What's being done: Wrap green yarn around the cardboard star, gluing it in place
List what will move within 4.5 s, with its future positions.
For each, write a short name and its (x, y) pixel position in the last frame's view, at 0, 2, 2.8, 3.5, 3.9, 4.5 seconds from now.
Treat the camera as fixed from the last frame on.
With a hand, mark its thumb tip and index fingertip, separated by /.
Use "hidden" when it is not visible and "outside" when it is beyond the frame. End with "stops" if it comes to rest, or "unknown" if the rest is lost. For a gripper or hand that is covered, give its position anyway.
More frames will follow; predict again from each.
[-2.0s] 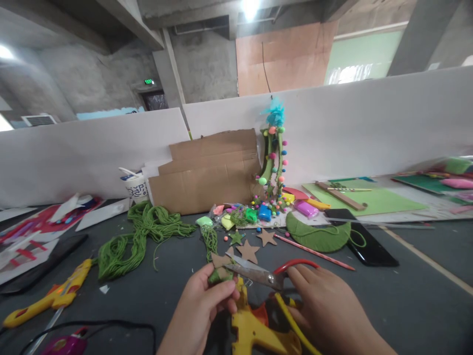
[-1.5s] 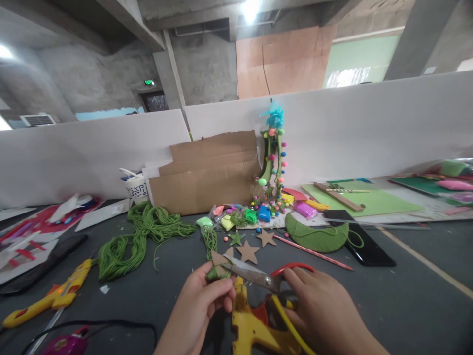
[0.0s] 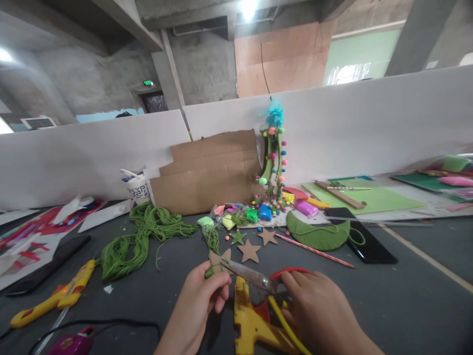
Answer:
cardboard star partly wrapped in green yarn: (219, 263) (201, 252) (186, 243) (181, 189) (132, 203) (225, 240)
scissors with red and yellow handles: (269, 285) (298, 254) (315, 262) stops
long strand of green yarn: (211, 240) (211, 240) (205, 252) (221, 250) (255, 225) (332, 254)
left hand: (229, 273)/(228, 283) (207, 250)/(203, 250) (187, 250)/(187, 242) (183, 200)/(187, 197) (137, 216)/(134, 204) (227, 249)/(236, 246)
right hand: (291, 301)/(284, 293) (265, 258)/(259, 267) (198, 238)/(199, 238) (219, 242)/(216, 244) (326, 235)/(320, 236) (241, 255)/(233, 252)

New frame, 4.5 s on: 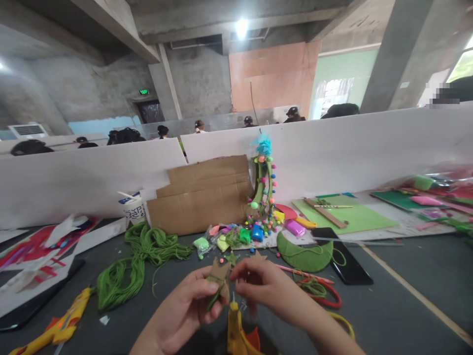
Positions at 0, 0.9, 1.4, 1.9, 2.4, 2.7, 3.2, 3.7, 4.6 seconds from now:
cardboard star partly wrapped in green yarn: (220, 277) (224, 268) (232, 276) (235, 275) (225, 263) (228, 266) (236, 272) (231, 271) (203, 247)
yellow hot glue gun: (239, 335) (239, 335) (239, 335) (239, 335) (239, 335) (239, 335) (239, 335) (239, 335) (237, 324)
long strand of green yarn: (310, 286) (273, 263) (299, 275) (302, 274) (256, 279) (255, 280) (302, 273) (298, 273) (291, 274)
left hand: (221, 286)/(229, 283) (229, 276)/(233, 275) (237, 285)/(243, 279) (241, 283)/(248, 275) (233, 270)/(236, 262) (237, 270)/(241, 266) (239, 287)/(246, 272) (234, 275)/(242, 267) (208, 250)/(210, 248)
right hand: (234, 290)/(227, 287) (272, 251)/(269, 254) (244, 280)/(242, 286) (252, 284)/(245, 287) (257, 273)/(253, 275) (256, 276)/(251, 280) (257, 280)/(249, 284) (255, 275)/(248, 280) (263, 343)/(246, 327)

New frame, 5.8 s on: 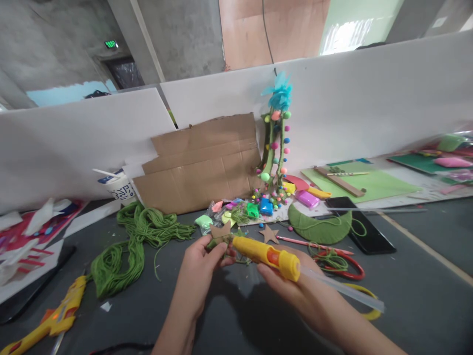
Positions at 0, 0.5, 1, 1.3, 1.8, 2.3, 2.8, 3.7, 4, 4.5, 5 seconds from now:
cardboard star partly wrapped in green yarn: (221, 236) (221, 236) (221, 236) (221, 235) (219, 235) (212, 233) (213, 235) (240, 249) stops
yellow hot glue gun: (269, 257) (268, 258) (268, 257) (268, 256) (267, 257) (269, 262) (246, 334) (257, 336) stops
long strand of green yarn: (330, 260) (330, 261) (330, 261) (330, 260) (330, 260) (330, 259) (331, 261) (340, 259) (342, 260) (337, 259) (335, 259)
left hand: (231, 242)/(232, 237) (231, 242)/(232, 238) (231, 242)/(232, 237) (231, 242)/(231, 237) (229, 241)/(230, 236) (219, 237)/(219, 233) (219, 244)/(224, 240) (245, 258)/(250, 248) (248, 261)/(252, 251) (252, 267)/(255, 252) (254, 259)/(256, 252)
right hand: (262, 265)/(257, 268) (261, 264)/(253, 263) (260, 266)/(253, 266) (262, 263)/(256, 266) (260, 264)/(255, 268) (273, 287)/(270, 278) (263, 339)/(248, 319) (265, 257)/(258, 267) (268, 259)/(257, 265) (263, 258)/(260, 264) (260, 255)/(258, 261)

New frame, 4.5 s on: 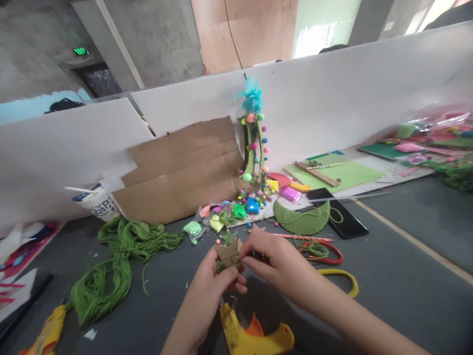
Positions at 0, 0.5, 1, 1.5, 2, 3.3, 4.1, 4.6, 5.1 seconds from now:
left hand: (238, 269)/(240, 254) (239, 261)/(241, 254) (238, 262)/(240, 256) (237, 260)/(239, 254) (236, 264)/(238, 257) (232, 263)/(234, 258) (238, 265)/(238, 267) (235, 262)/(235, 257) (233, 263)/(234, 258)
right hand: (247, 258)/(244, 265) (245, 256)/(243, 263) (243, 259)/(241, 266) (243, 259)/(236, 261) (248, 260)/(247, 263) (245, 261)/(257, 272) (247, 265)/(260, 277) (239, 264)/(250, 285) (239, 265)/(250, 286)

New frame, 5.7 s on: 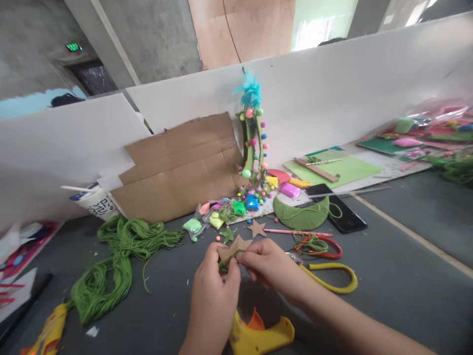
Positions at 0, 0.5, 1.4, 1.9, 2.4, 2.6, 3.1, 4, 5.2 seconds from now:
cardboard star partly wrapped in green yarn: (229, 252) (229, 253) (223, 251) (225, 254) (225, 255) (225, 255) (228, 256) (223, 250) (189, 265)
left hand: (234, 258)/(235, 256) (234, 260)/(236, 259) (233, 257)/(236, 252) (236, 264)/(239, 253) (236, 262)/(239, 256) (235, 262)/(239, 257) (237, 266)/(241, 256) (231, 255)/(237, 242) (201, 268)/(201, 265)
right hand: (239, 259)/(251, 279) (240, 259)/(252, 279) (244, 259)/(238, 245) (244, 260)/(242, 257) (245, 262)/(243, 261) (243, 261)/(241, 259) (249, 256)/(248, 261) (233, 254)/(239, 262) (261, 347)/(254, 330)

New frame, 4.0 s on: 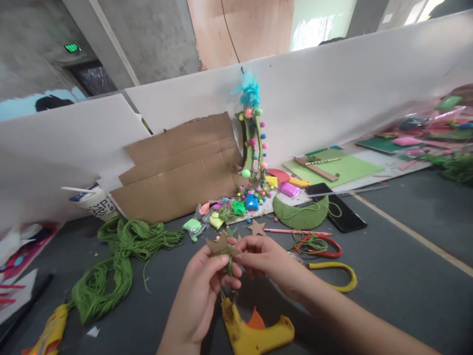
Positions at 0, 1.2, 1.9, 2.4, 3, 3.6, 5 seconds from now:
cardboard star partly wrapped in green yarn: (223, 249) (189, 265) (212, 276) (213, 276) (211, 278) (211, 275) (212, 279)
yellow hot glue gun: (245, 330) (252, 325) (264, 309) (264, 310) outside stops
left hand: (231, 254)/(237, 242) (201, 267)/(201, 264) (221, 278)/(221, 277) (222, 279)/(221, 278) (218, 283)/(222, 279) (221, 279)/(224, 274) (222, 281)/(222, 270)
right hand: (233, 253)/(239, 261) (261, 346)/(255, 329) (254, 323)/(271, 330) (255, 319)/(268, 327) (255, 325)/(241, 305) (232, 286)/(224, 282) (229, 297)/(228, 313)

